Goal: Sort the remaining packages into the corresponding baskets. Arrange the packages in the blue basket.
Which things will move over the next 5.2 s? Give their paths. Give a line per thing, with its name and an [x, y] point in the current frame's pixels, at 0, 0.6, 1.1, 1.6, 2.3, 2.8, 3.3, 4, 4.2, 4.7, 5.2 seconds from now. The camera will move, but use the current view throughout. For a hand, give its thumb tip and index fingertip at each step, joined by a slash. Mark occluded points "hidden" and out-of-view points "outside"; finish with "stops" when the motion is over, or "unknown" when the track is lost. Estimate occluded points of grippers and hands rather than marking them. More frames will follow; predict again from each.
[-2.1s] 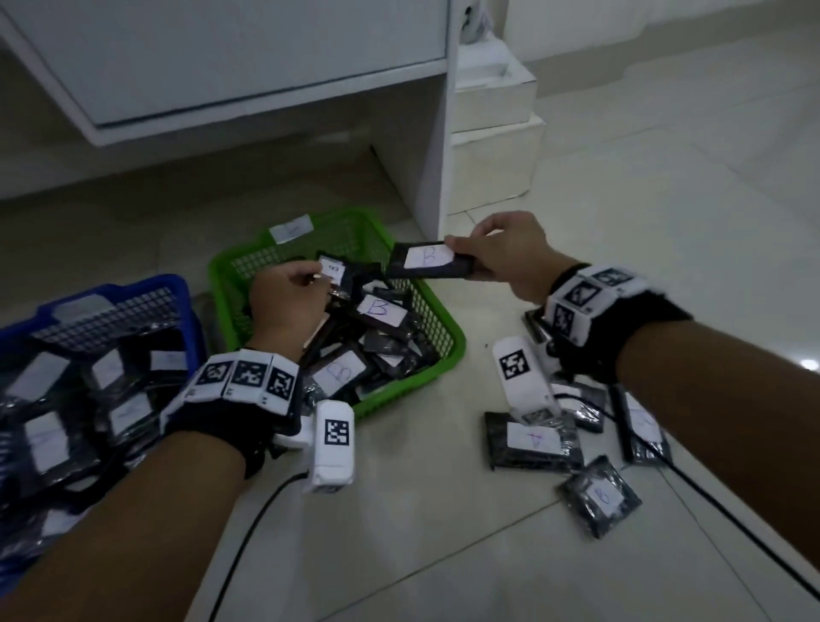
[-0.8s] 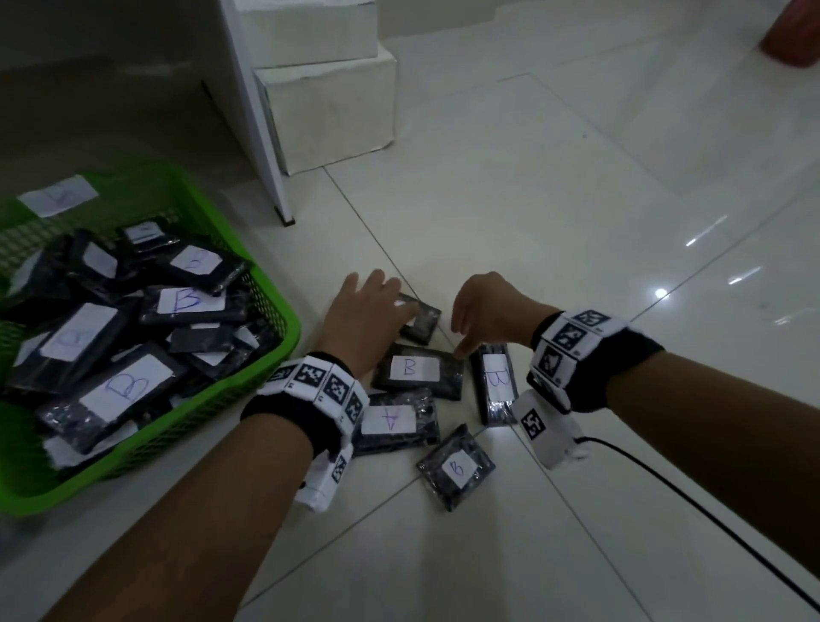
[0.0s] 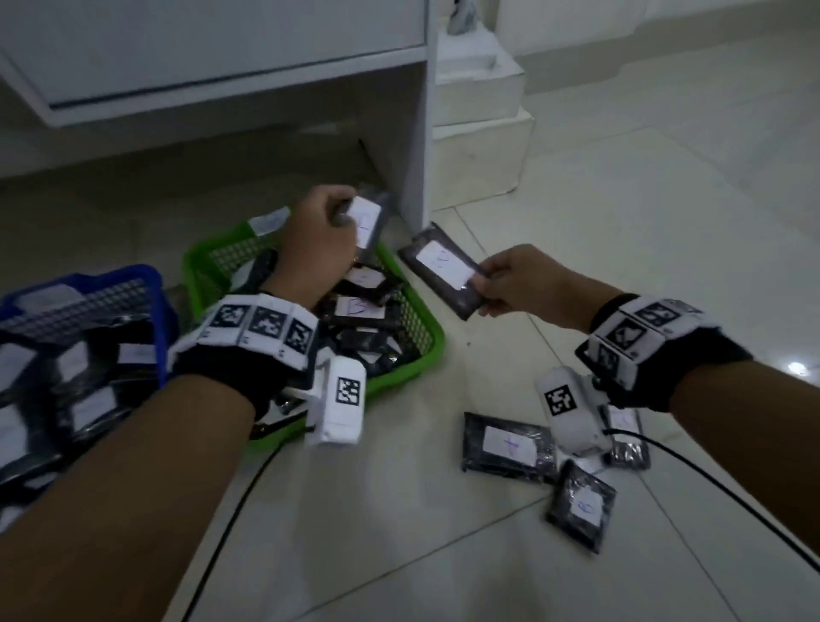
small black labeled package: [363, 222] [254, 273] [288, 274] stops
black package labeled B: [443, 268] [293, 309] [296, 308] [296, 308] [296, 308] [296, 308] [296, 308] [296, 308] [296, 308] [296, 308] hidden
wide black package labeled A: [509, 448] [509, 448] [509, 448] [512, 443] [264, 235] [63, 415] [56, 453] [45, 507] stops
long black package labeled B: [625, 436] [625, 436] [625, 436] [608, 418] [392, 310] [202, 384] [357, 359] [349, 295] [349, 295] [349, 295] hidden
square black package labeled B: [582, 505] [582, 505] [582, 505] [582, 505] [582, 505] [582, 505] [582, 505] [582, 505] [582, 505] [566, 514] [393, 323]
left hand: [345, 218]/[354, 193] [250, 297]/[250, 287] [493, 404]/[504, 392] [503, 489]/[492, 429] [247, 232]/[246, 216] [30, 436]/[42, 397] [224, 353]/[232, 344] [484, 488]/[484, 475] [534, 491]/[537, 468] [585, 555]/[594, 489] [387, 298]/[386, 280]
right hand: [475, 282]/[478, 291] [325, 303]/[338, 294] [550, 382]/[545, 370] [587, 432]/[628, 434] [394, 323]/[421, 306] [193, 402]/[230, 367] [355, 372]/[374, 353] [381, 282]/[373, 270] [464, 301]/[458, 290] [605, 374]/[589, 372] [476, 338]/[455, 329]

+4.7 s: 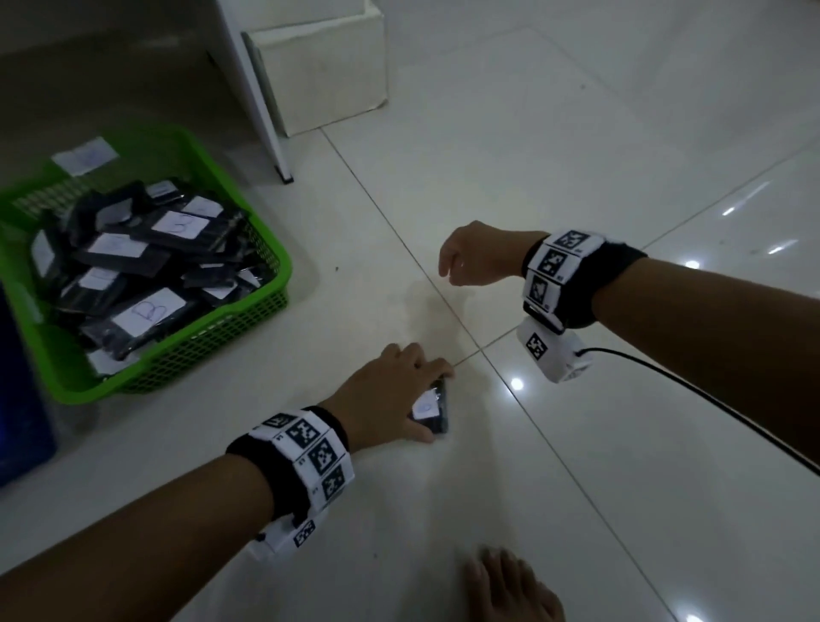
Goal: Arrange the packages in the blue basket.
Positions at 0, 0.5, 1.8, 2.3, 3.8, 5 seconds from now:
square black package labeled B: [429, 405] [223, 249] hidden [152, 318] stops
left hand: [436, 433]/[446, 379] [192, 221]/[191, 202] outside outside outside outside
right hand: [454, 277]/[443, 278] [318, 256]/[299, 251] outside outside outside outside

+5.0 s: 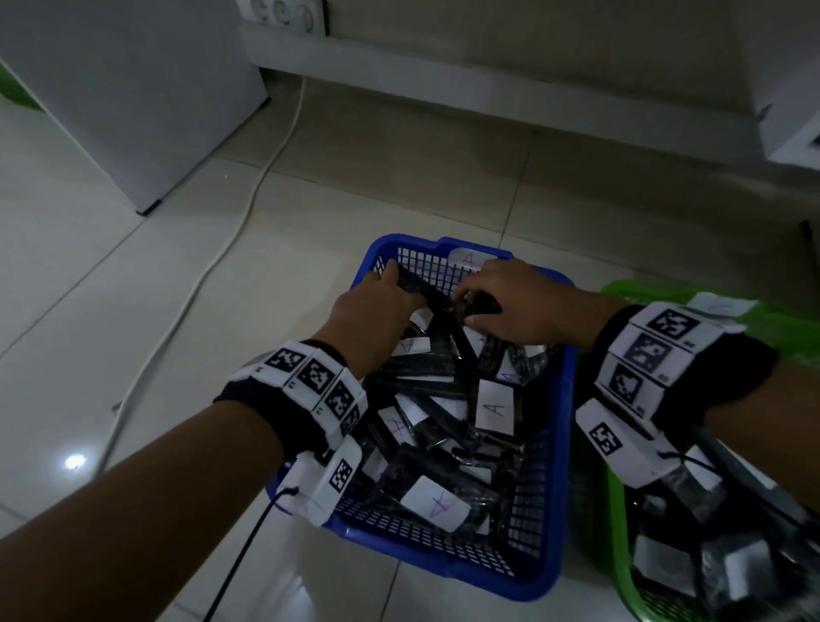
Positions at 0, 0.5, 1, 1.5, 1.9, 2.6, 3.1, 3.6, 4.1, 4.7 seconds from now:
flat black package labeled A: [415, 290] [411, 292] [406, 315] [399, 343] stops
small black package labeled A: [474, 305] [467, 320] [476, 312] hidden hidden hidden [468, 400] [459, 386] [458, 360] [436, 325]
long black package labeled A: [495, 409] [495, 409] [495, 409] [484, 413] [509, 436] [494, 545] stops
black package labeled A: [413, 349] [418, 355] [425, 362] [433, 371] [438, 364] [457, 423] [433, 460] [429, 458] [426, 455] [424, 453]
left hand: [393, 320]/[426, 294] [399, 327]/[438, 302] [480, 320]/[475, 297] [455, 392]/[456, 359] [464, 405]/[461, 328] [494, 475]/[472, 352] [431, 491]/[437, 418] [415, 565]/[451, 465] [419, 565]/[453, 464] [421, 559]/[454, 461]
right hand: [464, 324]/[453, 301] [469, 347]/[477, 322] [461, 335]/[490, 337] [451, 370]/[464, 372] [473, 397]/[454, 362] [481, 328]/[486, 375] [459, 504]/[434, 433] [473, 382]/[450, 394] [456, 395]/[450, 332] [437, 356]/[418, 304]

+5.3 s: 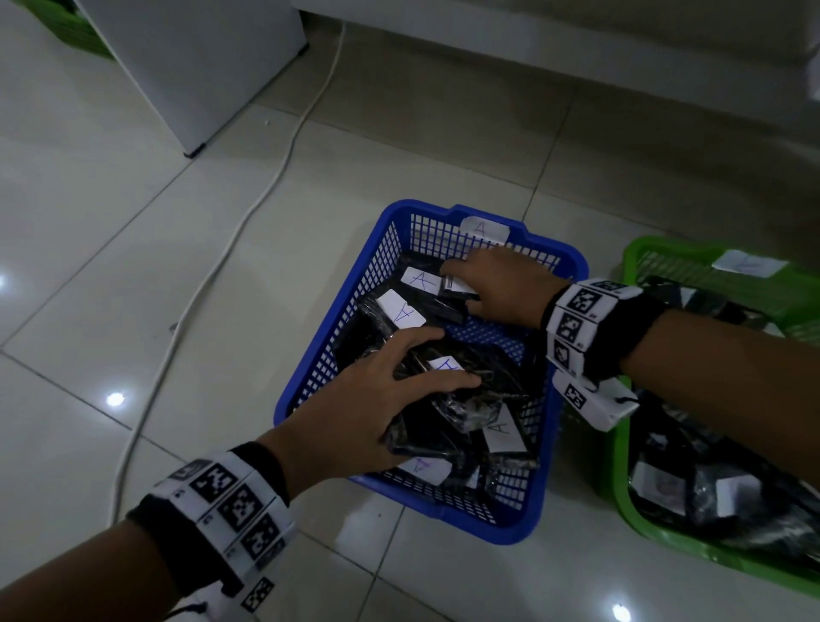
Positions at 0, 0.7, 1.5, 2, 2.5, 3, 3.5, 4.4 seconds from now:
small black package labeled A: [460, 285] [478, 297] [486, 297] stops
small black package labeled A: hidden hidden [505, 286] [494, 315] [498, 305] [503, 296] [503, 299] hidden
shiny black package labeled A: hidden hidden hidden hidden [486, 308] [472, 301] [449, 290] [419, 269]
left hand: [447, 454]/[476, 376] [439, 448]/[472, 370] [438, 453]/[456, 365] [447, 323]/[454, 322] [473, 301]/[456, 284] [449, 298]/[450, 278] [423, 261]/[435, 251] [442, 365]/[437, 312]
right hand: [471, 305]/[449, 275] [493, 346]/[463, 304] [499, 271]/[475, 259] [491, 291]/[487, 270] [489, 281]/[483, 275] [505, 323]/[519, 304] [461, 277]/[448, 246] [439, 261]/[464, 270]

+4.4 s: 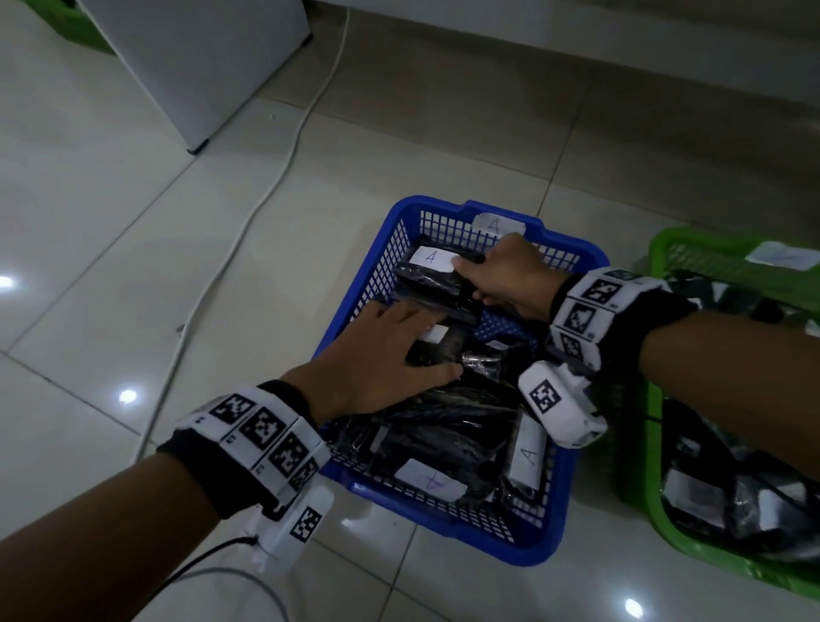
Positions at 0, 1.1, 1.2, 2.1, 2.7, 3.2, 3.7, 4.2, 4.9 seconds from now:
black package labeled A: [437, 340] [431, 347] [430, 346] [431, 345] [440, 298] [429, 318] [425, 321] [483, 313] [509, 332]
left hand: [459, 368]/[452, 312] [458, 378]/[435, 318] [456, 379]/[433, 320] [453, 380]/[433, 321] [436, 300]/[424, 257] [391, 295]/[398, 262] [403, 311]/[408, 278] [470, 309]/[460, 283] [492, 322]/[475, 293]
right hand: [453, 257]/[478, 267] [517, 279]/[533, 276] [523, 270]/[540, 272] [511, 297]/[534, 283] [471, 309]/[474, 294] [542, 405]/[537, 376] [502, 358]/[523, 359] [546, 208]/[555, 237] [600, 236]/[586, 263]

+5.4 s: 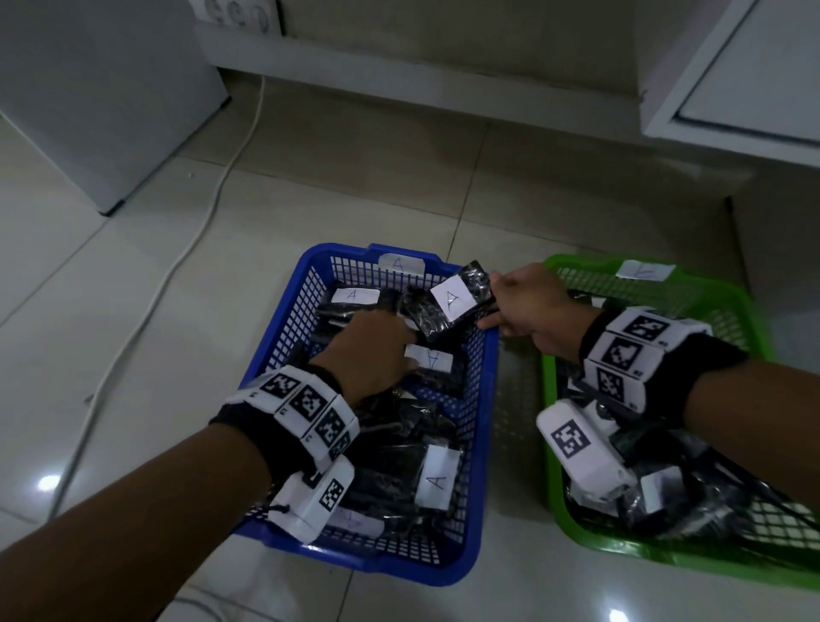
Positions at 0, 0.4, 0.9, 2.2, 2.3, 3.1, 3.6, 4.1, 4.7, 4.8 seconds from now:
shiny black package labeled A: [452, 299] [425, 299] [437, 363] stops
black plastic-wrapped package: hidden hidden hidden [306, 354] [288, 339] [267, 314] [269, 323] [288, 328] [347, 385] [355, 390]
narrow black package labeled A: hidden hidden hidden [372, 390] [352, 390] [298, 405] [307, 416] [351, 435] [394, 469] [401, 467]
left hand: [419, 356]/[414, 341] [398, 272]/[403, 267] [425, 316]/[428, 300] [249, 333]/[281, 331] [227, 328]/[262, 331] [238, 325]/[257, 316] [264, 325]/[253, 330] [290, 343]/[280, 331] [332, 407]/[343, 363] [338, 405]/[346, 378]
right hand: [490, 272]/[489, 295] [467, 282]/[455, 307] [464, 318]/[456, 325] [397, 346]/[365, 348] [355, 354]/[347, 356] [281, 434]/[287, 402] [313, 472]/[307, 425] [362, 481]/[352, 447] [392, 512]/[393, 459] [395, 502]/[396, 457]

